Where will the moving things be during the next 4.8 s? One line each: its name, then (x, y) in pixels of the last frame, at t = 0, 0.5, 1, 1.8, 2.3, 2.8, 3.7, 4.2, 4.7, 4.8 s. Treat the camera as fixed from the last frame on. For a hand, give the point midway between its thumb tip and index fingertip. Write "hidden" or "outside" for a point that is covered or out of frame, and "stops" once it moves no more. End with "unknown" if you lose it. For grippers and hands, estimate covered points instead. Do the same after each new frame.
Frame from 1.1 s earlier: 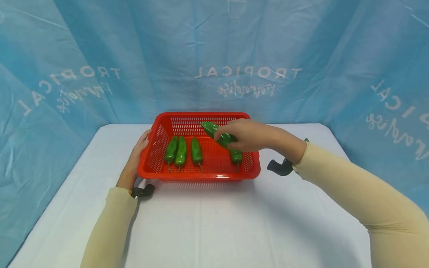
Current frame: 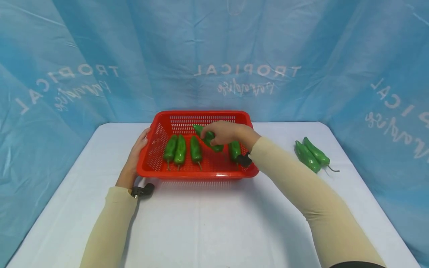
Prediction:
green pepper: (208, 138) (206, 139) (211, 145) (211, 148) (207, 149) (205, 149) stops

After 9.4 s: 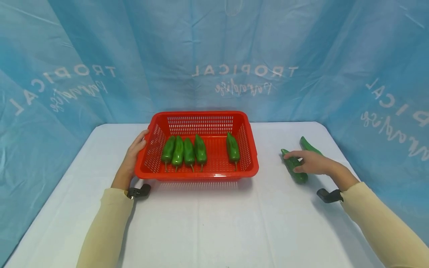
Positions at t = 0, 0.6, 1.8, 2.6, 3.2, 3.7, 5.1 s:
green pepper: (294, 167) (299, 141) (259, 125) (220, 130) (213, 140) (216, 146) (214, 152)
right hand: (289, 165) (296, 140) (254, 126) (215, 134) (208, 140) (210, 146) (210, 147)

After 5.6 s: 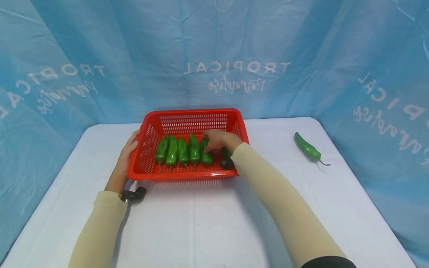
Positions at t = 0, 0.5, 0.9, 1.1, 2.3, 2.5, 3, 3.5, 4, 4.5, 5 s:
right hand: (204, 146) (204, 147) (208, 143) (211, 141) (264, 139) (276, 138) (292, 142) (299, 144) (306, 144) (305, 144) (301, 146)

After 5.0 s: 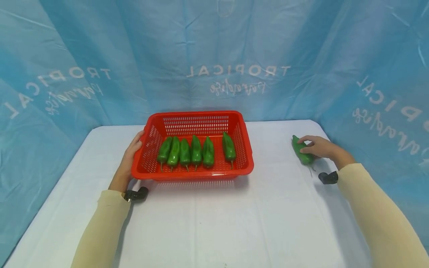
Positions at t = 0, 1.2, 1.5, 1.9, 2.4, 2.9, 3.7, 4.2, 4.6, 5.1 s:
green pepper: (302, 150) (299, 148) (295, 140) (289, 132) (278, 122) (259, 123) (227, 130) (220, 133) (221, 138) (217, 145)
right hand: (301, 148) (297, 147) (293, 139) (287, 130) (278, 122) (259, 122) (224, 129) (216, 132) (216, 136) (212, 139)

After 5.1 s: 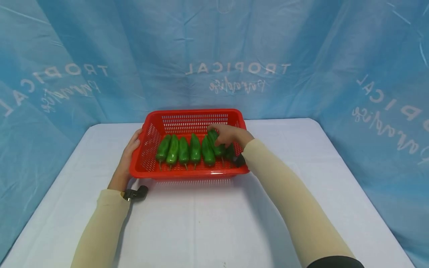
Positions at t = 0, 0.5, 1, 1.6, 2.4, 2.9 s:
right hand: (211, 138) (212, 142) (214, 145) (215, 145) (239, 135) (258, 146)

